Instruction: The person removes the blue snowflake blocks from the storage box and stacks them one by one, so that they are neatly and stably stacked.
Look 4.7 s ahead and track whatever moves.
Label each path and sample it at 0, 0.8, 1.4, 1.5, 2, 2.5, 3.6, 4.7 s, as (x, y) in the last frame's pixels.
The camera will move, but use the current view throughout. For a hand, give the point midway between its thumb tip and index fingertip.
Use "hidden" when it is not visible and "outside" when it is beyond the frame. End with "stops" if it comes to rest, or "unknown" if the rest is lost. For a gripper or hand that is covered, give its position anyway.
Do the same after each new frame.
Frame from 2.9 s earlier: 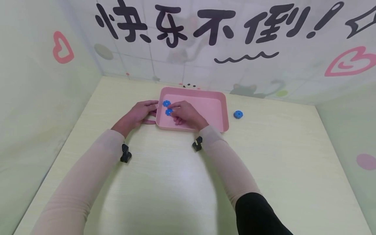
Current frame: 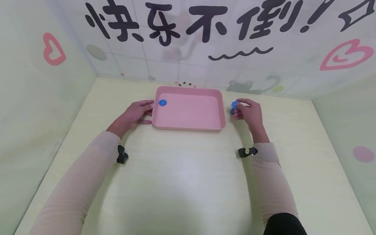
right hand: (238, 102) (239, 107) (242, 105) (242, 102) (229, 88) (208, 85) (175, 96) (162, 100)

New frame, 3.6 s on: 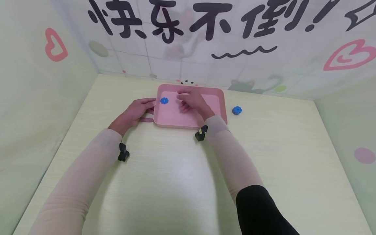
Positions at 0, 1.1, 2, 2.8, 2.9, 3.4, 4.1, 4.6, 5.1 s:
blue snowflake block: (164, 101) (164, 100) (168, 102) (186, 92) (190, 92) (211, 93) (237, 100) (239, 107) (237, 109)
right hand: (177, 94) (164, 98) (167, 102) (187, 88) (191, 87) (212, 89) (238, 97) (242, 104) (241, 106)

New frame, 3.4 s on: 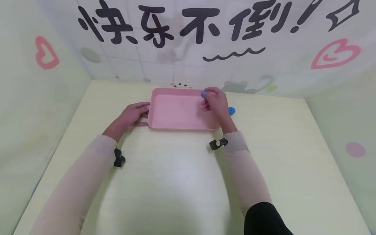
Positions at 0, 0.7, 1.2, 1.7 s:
blue snowflake block: (204, 95) (230, 101) (231, 108) (230, 109)
right hand: (205, 91) (230, 98) (235, 105) (233, 106)

